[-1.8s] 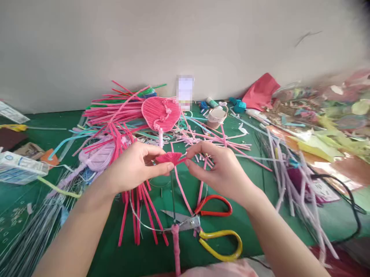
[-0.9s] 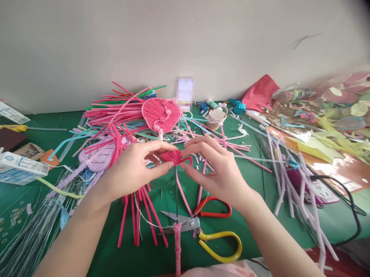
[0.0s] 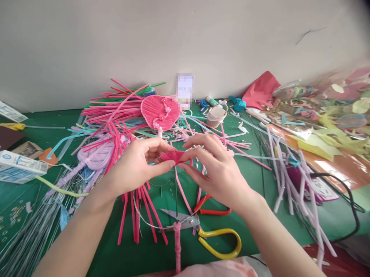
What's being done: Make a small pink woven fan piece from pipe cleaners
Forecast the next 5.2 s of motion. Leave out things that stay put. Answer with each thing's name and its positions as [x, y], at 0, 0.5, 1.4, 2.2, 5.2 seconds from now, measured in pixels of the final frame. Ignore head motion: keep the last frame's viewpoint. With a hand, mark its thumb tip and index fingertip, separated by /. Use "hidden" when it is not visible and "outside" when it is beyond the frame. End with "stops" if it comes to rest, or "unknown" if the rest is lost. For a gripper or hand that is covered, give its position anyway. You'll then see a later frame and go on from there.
wire hoop fan with pink handle and weaving: [176, 195] [146, 191] [142, 155] [124, 167] [148, 194]
scissors with red and yellow handles: [202, 224] [197, 226] [229, 225] [167, 224] [186, 194]
left hand: [178, 162]/[177, 154] [128, 148]/[126, 140] [117, 145]/[110, 144] [104, 134]/[100, 129] [198, 213]/[179, 171]
right hand: [186, 161]/[185, 161] [214, 236]/[195, 213] [217, 235]/[209, 206] [177, 223]/[170, 189] [196, 188]/[171, 181]

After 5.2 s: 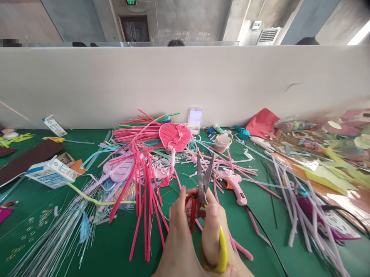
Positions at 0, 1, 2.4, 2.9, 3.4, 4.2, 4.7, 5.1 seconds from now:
wire hoop fan with pink handle and weaving: [180, 192] [180, 192] [180, 192] [184, 200] [184, 200] [187, 195] [184, 199] [184, 199]
scissors with red and yellow handles: [202, 204] [191, 200] [198, 213] [223, 207] [223, 209] [223, 212] [202, 224] [195, 221]
left hand: [211, 233]/[193, 188] [208, 247]/[183, 195] unknown
right hand: [211, 198]/[187, 194] [183, 207]/[180, 196] [184, 219]/[184, 219] [209, 214]/[204, 210] unknown

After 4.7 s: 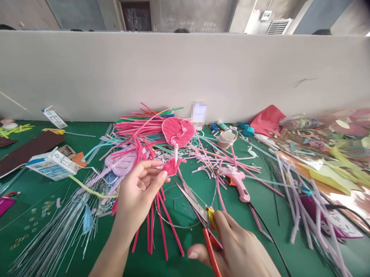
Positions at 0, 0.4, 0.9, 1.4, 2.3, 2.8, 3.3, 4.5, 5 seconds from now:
wire hoop fan with pink handle and weaving: [191, 195] [190, 195] [191, 202] [190, 195] [190, 195] [191, 191] [203, 200] stops
scissors with red and yellow handles: [206, 219] [200, 216] [202, 198] [201, 190] [199, 190] [220, 203] [253, 217] [271, 202] [273, 197]
left hand: [168, 170]/[162, 166] [169, 174]/[162, 167] [172, 178]/[165, 167] [172, 176]/[165, 166] [175, 175]/[165, 167] [173, 174]/[165, 170] [116, 148]/[105, 152] unknown
right hand: [193, 244]/[211, 233] [180, 236]/[205, 232] [183, 223]/[212, 208] [189, 214]/[212, 197] [186, 210]/[209, 197] [203, 222]/[228, 214] [250, 225]/[260, 232] [257, 207]/[267, 225] [277, 202]/[287, 207]

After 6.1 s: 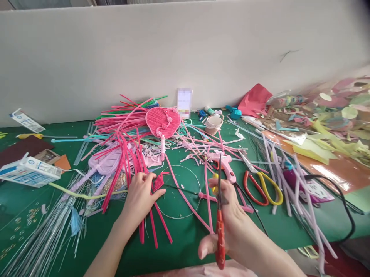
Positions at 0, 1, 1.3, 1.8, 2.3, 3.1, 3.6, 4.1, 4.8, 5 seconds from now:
wire hoop fan with pink handle and weaving: [181, 189] [189, 184] [189, 185] [172, 172] [169, 160] [181, 162] [177, 190] stops
scissors with red and yellow handles: [220, 206] [204, 211] [208, 207] [252, 179] [237, 157] [207, 108] [185, 147] [166, 130] [150, 132] [148, 136]
left hand: [162, 186]/[156, 181] [165, 175]/[159, 164] [163, 174]/[157, 164] [150, 150]/[147, 146] [160, 116]/[156, 115] [176, 130]/[173, 132] [174, 166]/[172, 145] [183, 150]/[170, 120] [175, 149]/[169, 119] [168, 139]/[162, 111]
right hand: [192, 231]/[208, 184] [205, 215]/[198, 204] [216, 212]/[202, 205] [241, 189]/[237, 165] unknown

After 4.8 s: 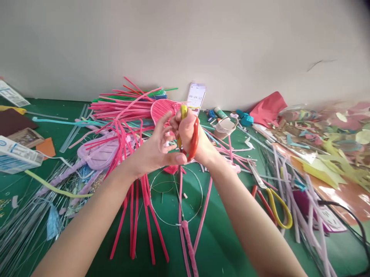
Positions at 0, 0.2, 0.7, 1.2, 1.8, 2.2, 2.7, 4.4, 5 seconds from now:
scissors with red and yellow handles: [186, 138] [182, 140] [179, 136] [177, 137] [180, 145] [182, 145] [184, 156] [224, 157] [248, 202]
left hand: [196, 158]/[185, 115] [188, 144]/[179, 104] [194, 142]/[179, 105] [188, 139]/[177, 108] [205, 154]/[191, 102] [204, 154]/[194, 108] [204, 169]/[191, 121] [173, 165]/[177, 161] [177, 168]/[178, 170]
right hand: [167, 110]/[177, 124] [171, 103]/[176, 130] [166, 101]/[173, 130] [161, 106]/[169, 129] [157, 117]/[182, 136] [161, 121]/[182, 137] [169, 120]/[185, 144] [284, 110]/[236, 131] [256, 228]/[280, 212]

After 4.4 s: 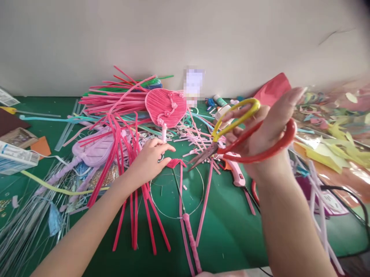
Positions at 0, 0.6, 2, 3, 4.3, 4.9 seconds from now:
wire hoop fan with pink handle and weaving: [180, 193] [182, 193] [168, 205] [162, 198] [173, 223] [179, 217]
scissors with red and yellow handles: [223, 146] [248, 192] hidden [295, 201] [184, 231] [180, 224]
left hand: [171, 158]/[175, 154] [175, 160]/[176, 162] [157, 165]/[153, 160] [142, 163]/[139, 162] [150, 189]/[153, 189] [157, 188]/[160, 188]
right hand: [292, 87]/[235, 118] [256, 219]/[283, 202] unknown

